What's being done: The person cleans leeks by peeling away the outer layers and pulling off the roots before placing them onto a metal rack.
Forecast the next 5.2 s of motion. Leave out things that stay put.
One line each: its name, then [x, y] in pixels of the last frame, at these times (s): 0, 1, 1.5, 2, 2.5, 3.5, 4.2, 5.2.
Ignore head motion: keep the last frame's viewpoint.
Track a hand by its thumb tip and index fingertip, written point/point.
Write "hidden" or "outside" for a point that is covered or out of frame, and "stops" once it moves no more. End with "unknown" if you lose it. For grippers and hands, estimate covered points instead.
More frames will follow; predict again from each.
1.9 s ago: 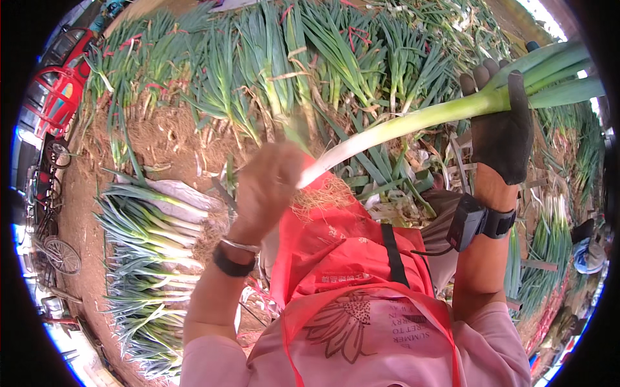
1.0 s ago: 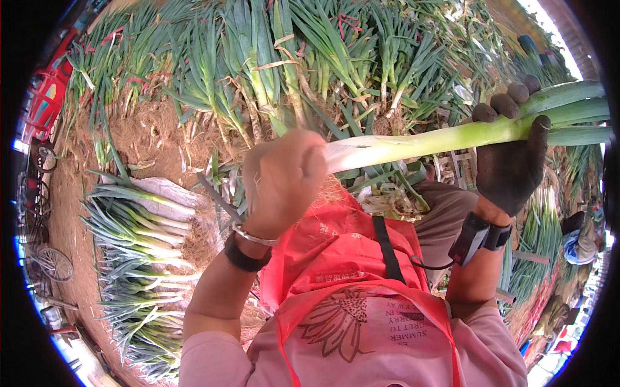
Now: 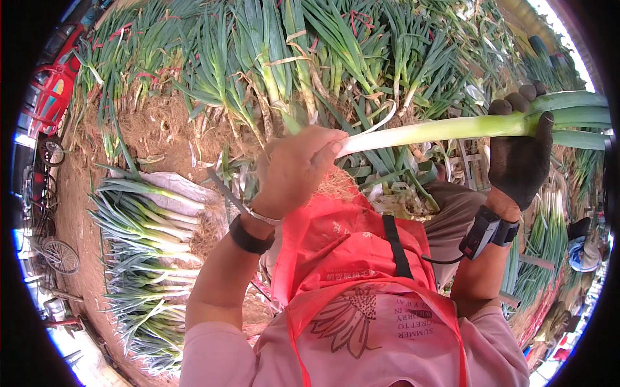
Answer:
long leek with white stalk and stringy roots: [460, 128] [451, 137] [468, 144] [449, 136] [449, 134] [450, 128] [448, 105] [444, 136]
left hand: [337, 149]/[338, 135] [321, 141]/[320, 143] [292, 134]/[306, 144] [242, 139]/[254, 136] [300, 148]/[296, 128] [322, 157]/[315, 149] [332, 141]/[337, 130] [278, 142]/[277, 132]
right hand: [547, 121]/[535, 84] [552, 131]/[541, 92] [561, 138]/[546, 93] [531, 136]/[522, 108] [525, 134]/[515, 110] [536, 126]/[527, 97] [551, 89]/[533, 81] [545, 135]/[539, 96]

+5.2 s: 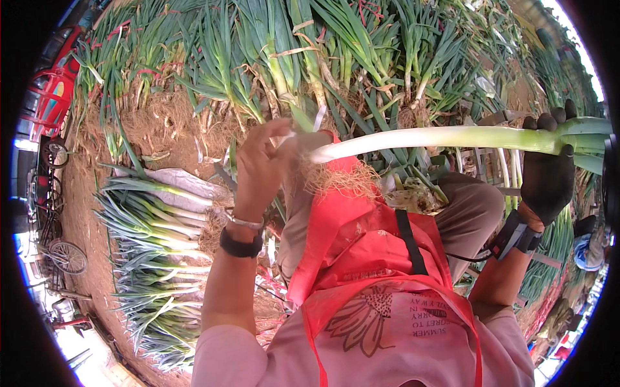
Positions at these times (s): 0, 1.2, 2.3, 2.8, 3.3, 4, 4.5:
long leek with white stalk and stringy roots: [465, 136] [464, 158] [516, 115] [487, 160] [479, 152] [473, 142] [473, 137]
left hand: [289, 141]/[288, 130] [319, 158]/[325, 149] [318, 166]/[321, 149] [305, 141]/[303, 149] [282, 149]/[277, 137] [328, 168]/[324, 154] [325, 162]/[317, 148]

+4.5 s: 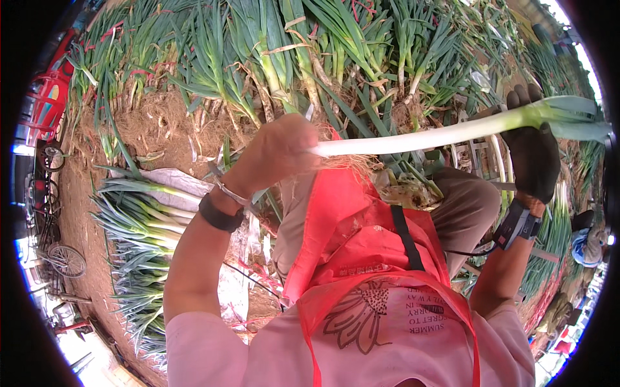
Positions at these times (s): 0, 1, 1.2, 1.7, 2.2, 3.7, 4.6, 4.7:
long leek with white stalk and stringy roots: [465, 131] [469, 111] [485, 115] [568, 209] [509, 211] [506, 194] stops
unpeeled leek with dry tan leaves: [302, 56] [302, 56] [302, 56] [302, 56] [302, 56] [302, 56] [322, 44] [326, 39]
left hand: [317, 158]/[308, 144] [311, 146]/[302, 145] [310, 146]/[303, 146] [247, 112]/[239, 107] [287, 111]/[250, 95] [403, 125]/[404, 107] [345, 81]/[345, 69] [344, 84]/[344, 71]
right hand: [547, 123]/[525, 87] [524, 97]/[517, 95] [531, 110]/[518, 103] [580, 237]/[576, 237] [509, 212]/[507, 209] [409, 67]/[409, 72] [331, 72]/[337, 71] [337, 66]/[345, 63]

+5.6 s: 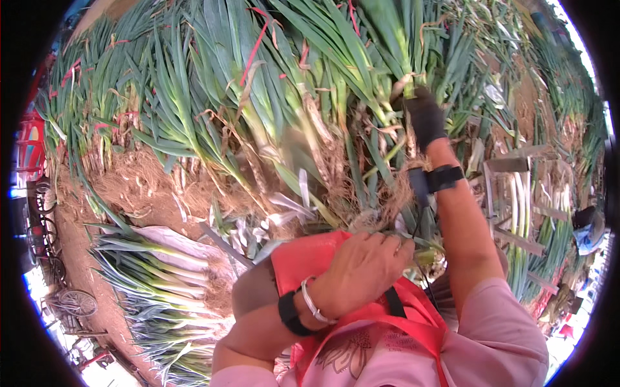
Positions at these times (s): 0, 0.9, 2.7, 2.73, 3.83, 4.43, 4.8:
unpeeled leek with dry tan leaves: [405, 70] [417, 82] stops
thick leek with fanned green leaves: hidden [335, 93] [498, 326] [480, 337] hidden [40, 259] hidden
left hand: [395, 273]/[402, 246] [398, 248]/[407, 213] [511, 7]/[469, 10] unknown
right hand: [406, 99]/[408, 98] [322, 127]/[331, 118] [543, 283]/[529, 279] [529, 284]/[516, 279] [411, 366]/[414, 349] [463, 315]/[493, 285] [443, 369]/[510, 303]

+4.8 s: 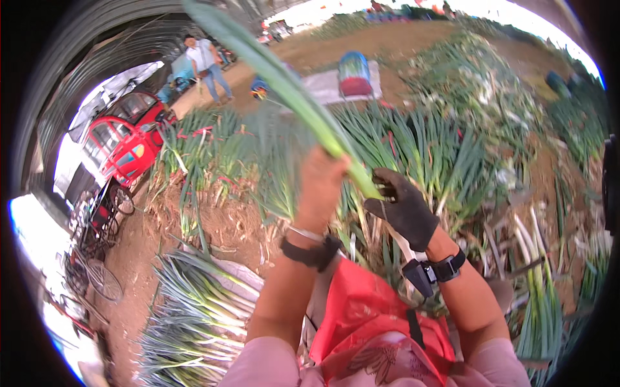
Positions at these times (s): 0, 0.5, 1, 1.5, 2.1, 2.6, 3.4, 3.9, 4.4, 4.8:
thick leek with fanned green leaves: [339, 153] [368, 181] [369, 193] [380, 196] [317, 177] [268, 163] [326, 172] [366, 195] [364, 196] [314, 188]
broad green leek leaf: hidden hidden hidden [387, 153] [456, 188] [423, 270] hidden hidden hidden hidden
green leek leaf with pale sheath: hidden hidden hidden hidden hidden hidden hidden hidden [410, 196] [443, 226]
left hand: [344, 158]/[343, 144] [376, 190]/[370, 171] [379, 204]/[371, 191] [390, 207]/[380, 188] [303, 153]/[307, 150] [237, 130]/[246, 127] [296, 138]/[350, 132] [359, 171]/[389, 165] [363, 172]/[368, 173] [277, 139]/[288, 148]
right hand: [368, 206]/[378, 175] [377, 212]/[382, 201] [379, 222]/[381, 211] [395, 220]/[393, 211] [436, 229]/[431, 222] [435, 268]/[442, 239] [355, 208]/[357, 193] [381, 207]/[372, 212] [400, 209]/[397, 212] [450, 221]/[439, 228]

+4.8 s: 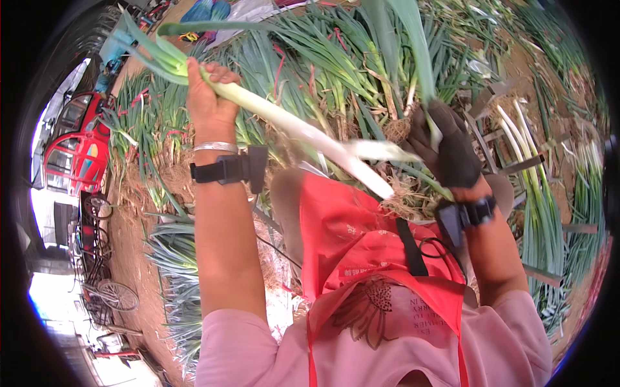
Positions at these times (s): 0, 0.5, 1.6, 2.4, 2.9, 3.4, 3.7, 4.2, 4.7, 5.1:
thick leek with fanned green leaves: [247, 101] [194, 104] [185, 103] [180, 105] [179, 104] [187, 75] [352, 38] [419, 109] [428, 118] [418, 123]
green leek leaf with pale sheath: [429, 111] [400, 187] stops
left hand: [186, 61]/[201, 66] [133, 87]/[144, 90] [146, 70]/[140, 71] [150, 75]/[134, 80] [146, 76]/[133, 79] [171, 29]/[157, 18] [315, 37]/[287, 10] [309, 171]/[308, 158] [232, 163]/[225, 156] [303, 177]/[298, 170]
right hand: [436, 106]/[422, 116] [417, 165]/[419, 128] [318, 169]/[321, 144] [295, 162]/[304, 152] [305, 167]/[313, 159] [365, 104]/[356, 73] [371, 21]/[355, 3] [496, 76]/[474, 59] [504, 83]/[481, 66] [509, 82]/[489, 67]

